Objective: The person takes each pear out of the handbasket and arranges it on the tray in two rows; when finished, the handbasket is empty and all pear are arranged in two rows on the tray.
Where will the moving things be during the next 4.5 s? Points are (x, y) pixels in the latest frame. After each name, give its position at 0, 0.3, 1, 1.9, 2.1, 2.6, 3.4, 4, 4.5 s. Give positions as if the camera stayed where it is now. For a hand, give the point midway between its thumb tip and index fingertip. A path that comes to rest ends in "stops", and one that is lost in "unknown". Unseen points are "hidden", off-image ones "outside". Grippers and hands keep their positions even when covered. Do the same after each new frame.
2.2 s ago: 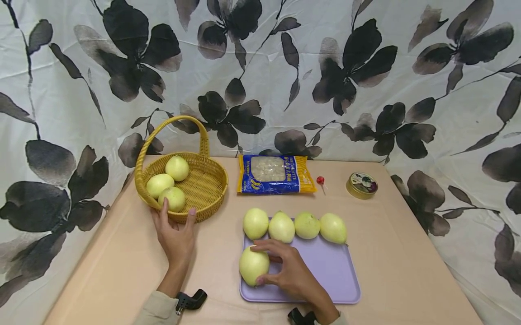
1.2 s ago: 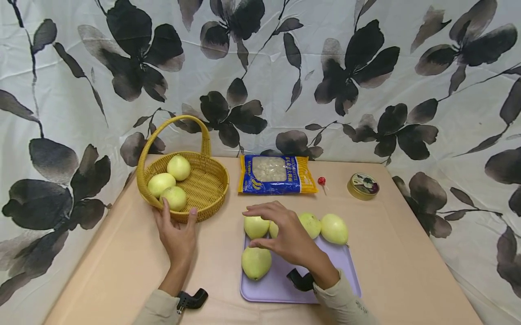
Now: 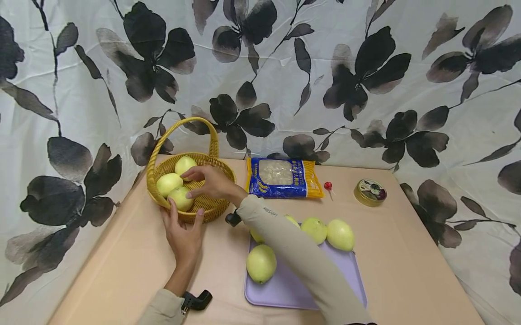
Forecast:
speckled yellow-green pear: (181, 200) (180, 198) (186, 196) (214, 185) (228, 192) (271, 209) (294, 253) (290, 261) (289, 261)
right hand: (181, 188) (175, 197) (180, 196) (211, 184) (228, 190) (273, 209) (294, 256) (288, 262) (287, 242)

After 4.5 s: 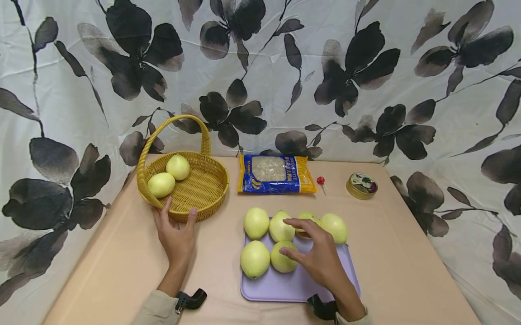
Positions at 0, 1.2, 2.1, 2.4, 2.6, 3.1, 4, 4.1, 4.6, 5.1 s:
yellow-green pear: (177, 167) (177, 167) (177, 167) (176, 168) (177, 167) (178, 170) (182, 178) (184, 181) (184, 179) (194, 179)
right hand: (281, 238) (198, 166) (169, 152) (168, 156) (169, 158) (172, 165) (176, 177) (177, 179) (178, 177) (188, 177)

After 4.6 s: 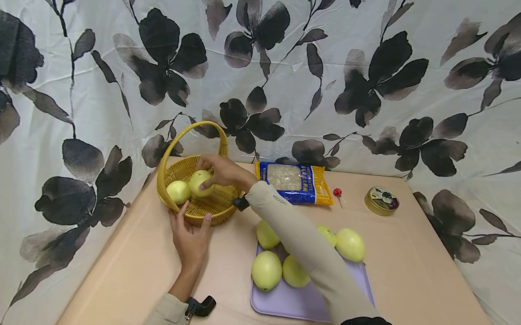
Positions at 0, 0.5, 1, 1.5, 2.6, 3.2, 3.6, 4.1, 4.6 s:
yellow-green pear: (202, 183) (212, 185) (230, 202) (273, 221) (330, 269) stops
right hand: (196, 181) (206, 182) (226, 203) (270, 221) (328, 269) (327, 267) (325, 253) (291, 224) (247, 195)

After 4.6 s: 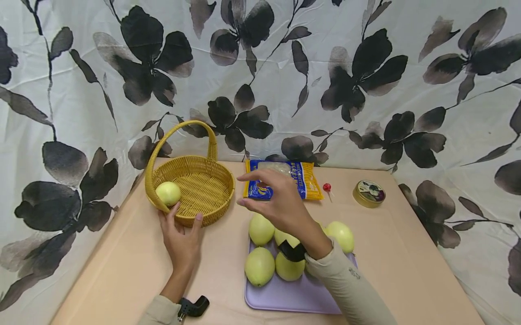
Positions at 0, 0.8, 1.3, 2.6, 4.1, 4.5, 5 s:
pale yellow-green pear: (168, 193) (168, 193) (168, 194) (190, 191) (254, 203) (285, 215) (324, 232)
right hand: (237, 191) (178, 168) (159, 185) (180, 193) (246, 206) (280, 218) (319, 232)

